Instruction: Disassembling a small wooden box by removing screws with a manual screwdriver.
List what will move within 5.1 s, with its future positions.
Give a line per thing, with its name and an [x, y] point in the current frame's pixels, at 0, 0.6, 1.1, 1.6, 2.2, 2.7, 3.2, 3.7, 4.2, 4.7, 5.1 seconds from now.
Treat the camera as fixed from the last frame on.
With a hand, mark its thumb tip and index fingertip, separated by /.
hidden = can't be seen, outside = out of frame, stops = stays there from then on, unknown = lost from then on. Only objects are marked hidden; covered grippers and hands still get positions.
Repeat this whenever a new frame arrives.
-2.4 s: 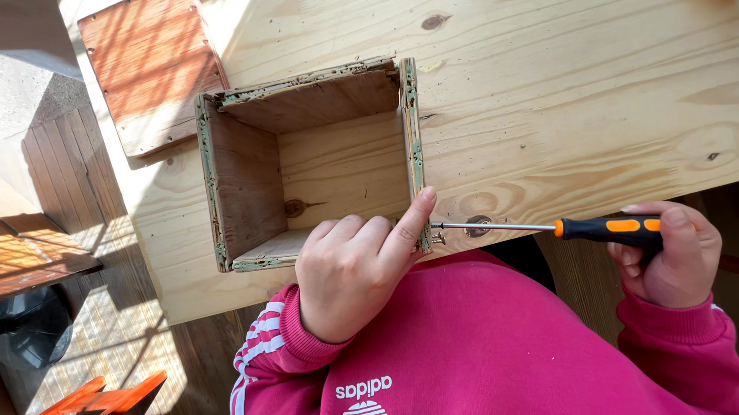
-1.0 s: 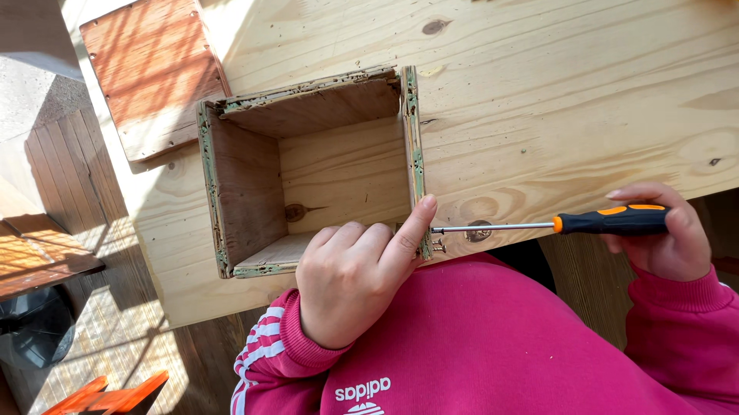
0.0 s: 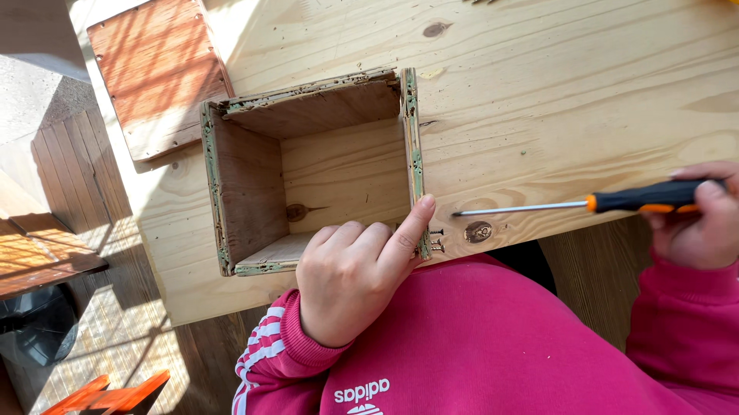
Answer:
black and orange screwdriver: [610, 202] [401, 54] stops
metal screw: [436, 232] [436, 232] hidden hidden hidden hidden hidden hidden [506, 44] hidden hidden
left hand: [399, 223]/[428, 201] [415, 232]/[430, 200] [425, 239]/[433, 202] [433, 246]/[432, 202] [433, 245]/[433, 201] [434, 245]/[433, 200] [436, 246]/[433, 201] [426, 238]/[433, 201] [428, 247]/[430, 201] stops
right hand: [694, 192]/[674, 183] [440, 237]/[443, 216] [434, 237]/[433, 224] [430, 242]/[429, 218] [432, 243]/[431, 223] [430, 243]/[429, 219] [431, 245]/[438, 224] [443, 235]/[451, 229] [509, 56]/[518, 46] [441, 234]/[450, 232] [440, 238]/[459, 239]

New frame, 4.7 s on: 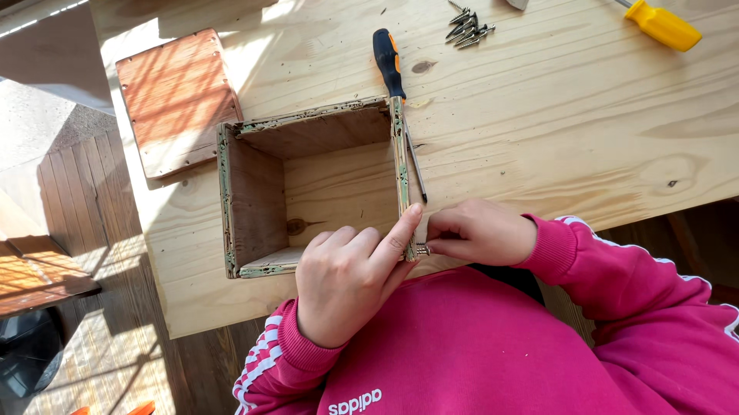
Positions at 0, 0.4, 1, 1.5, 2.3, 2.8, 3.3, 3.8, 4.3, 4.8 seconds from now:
dark screw: [423, 248] [424, 250] [474, 86] [445, 66] stops
metal screw: [423, 251] [423, 251] [423, 251] [422, 252] [423, 251] [422, 252] [423, 251] [422, 251] [424, 251] [481, 122]
right hand: [431, 246]/[439, 245] [430, 250]/[447, 252] [465, 108]/[484, 97] [425, 253]/[427, 252] [426, 252]/[423, 246] [428, 256]/[423, 246] [432, 250]/[423, 247] [432, 251]/[427, 244] [431, 253]/[434, 247] [472, 130]/[477, 134]

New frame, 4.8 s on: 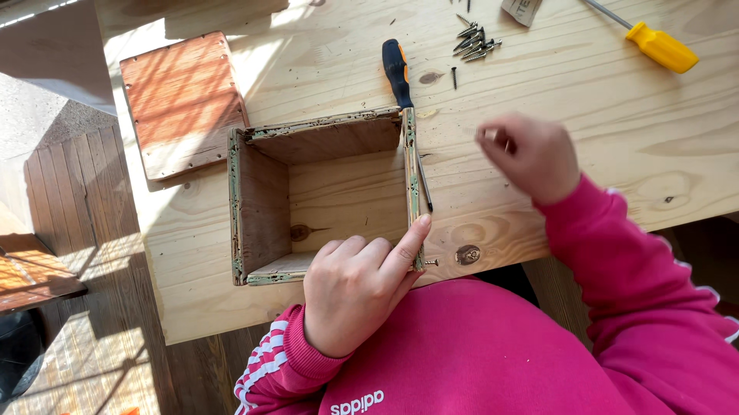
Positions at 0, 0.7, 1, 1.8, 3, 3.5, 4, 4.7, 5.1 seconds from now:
black and orange screwdriver: [402, 93] [402, 93] [402, 93] [402, 93] [402, 93] [402, 93] [402, 93] [404, 99] [551, 75]
small plywood box: [326, 198] [327, 198] [328, 198] [321, 195] [321, 195] [321, 195] [321, 195] [322, 209] [321, 236]
pale plywood side panel: [413, 190] [413, 189] [413, 190] [414, 191] [182, 114] [183, 114] [176, 120] [178, 129] [178, 129]
brass-coloured screw: [432, 263] [428, 264] [443, 201] [469, 88] stops
left hand: [422, 257]/[426, 219] [424, 255]/[424, 218] [413, 254]/[424, 220] [411, 197]/[421, 188] [125, 117]/[134, 119] [136, 120]/[145, 124] [137, 121]/[117, 109] [257, 203]/[228, 216] [307, 188]/[292, 179]
right hand: [480, 142]/[483, 146] [429, 265]/[444, 266] [470, 177]/[469, 176] [479, 109]/[480, 79] unknown

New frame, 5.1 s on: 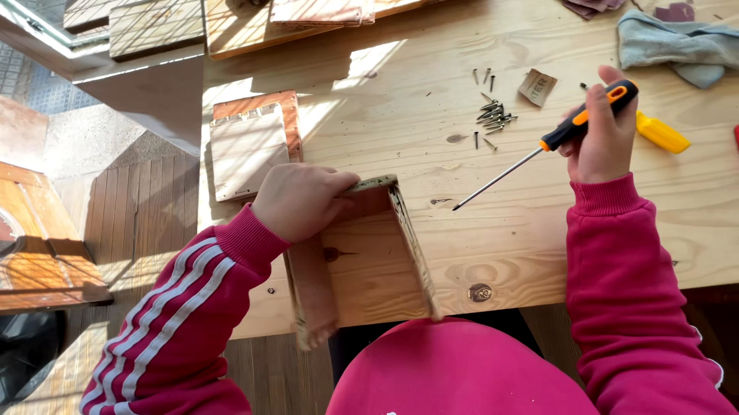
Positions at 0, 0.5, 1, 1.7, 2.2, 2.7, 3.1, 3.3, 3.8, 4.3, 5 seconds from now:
black and orange screwdriver: [559, 136] [583, 144] [566, 176] [563, 185] [577, 192] [570, 190] [560, 191] [573, 206] [571, 198] stops
small plywood box: [352, 248] [369, 243] [372, 221] stops
dark metal screw: hidden hidden [468, 230] [467, 226] [468, 221] [466, 227] [460, 234] stops
left hand: [349, 201]/[338, 193] [420, 203]/[425, 208] [468, 272]/[451, 212] [460, 253]/[451, 214] [458, 251]/[449, 214] stops
right hand: [598, 85]/[601, 74] [657, 102]/[627, 108] [638, 126]/[614, 122] [627, 126]/[600, 128] [644, 128]/[615, 129] [630, 128]/[603, 129] [612, 132]/[588, 125] [636, 129]/[602, 147] [642, 140]/[596, 136] [634, 141]/[597, 133] [627, 128]/[589, 136]

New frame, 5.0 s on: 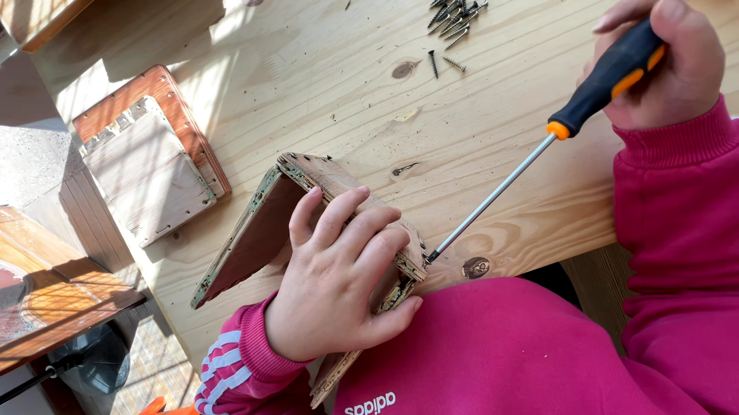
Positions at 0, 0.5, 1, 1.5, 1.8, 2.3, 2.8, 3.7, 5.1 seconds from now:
black and orange screwdriver: [572, 116] [579, 118] [568, 108] [594, 106] [567, 120] [562, 132] [571, 119] [562, 119] [569, 118]
right hand: [669, 6]/[601, 28] [721, 4]/[609, 40] [705, 4]/[593, 19] [700, 7]/[641, 26] [660, 25]/[620, 40] [648, 37]/[608, 54] [665, 21]/[619, 42] [640, 24]/[605, 47] [674, 14]/[611, 26]

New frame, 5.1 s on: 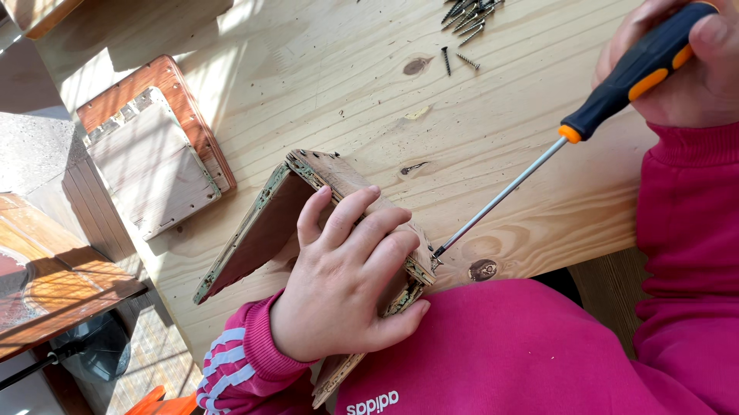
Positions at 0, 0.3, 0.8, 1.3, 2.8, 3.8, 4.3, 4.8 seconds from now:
black and orange screwdriver: [583, 121] [582, 121] [577, 129] [587, 121] [583, 117] [598, 120] [584, 113] [565, 129]
right hand: [700, 16]/[631, 27] [688, 27]/[640, 24] [696, 6]/[607, 50] [687, 29]/[634, 26] [676, 15]/[625, 35] [650, 62]/[650, 32] [689, 20]/[618, 30] [630, 54]/[630, 59]

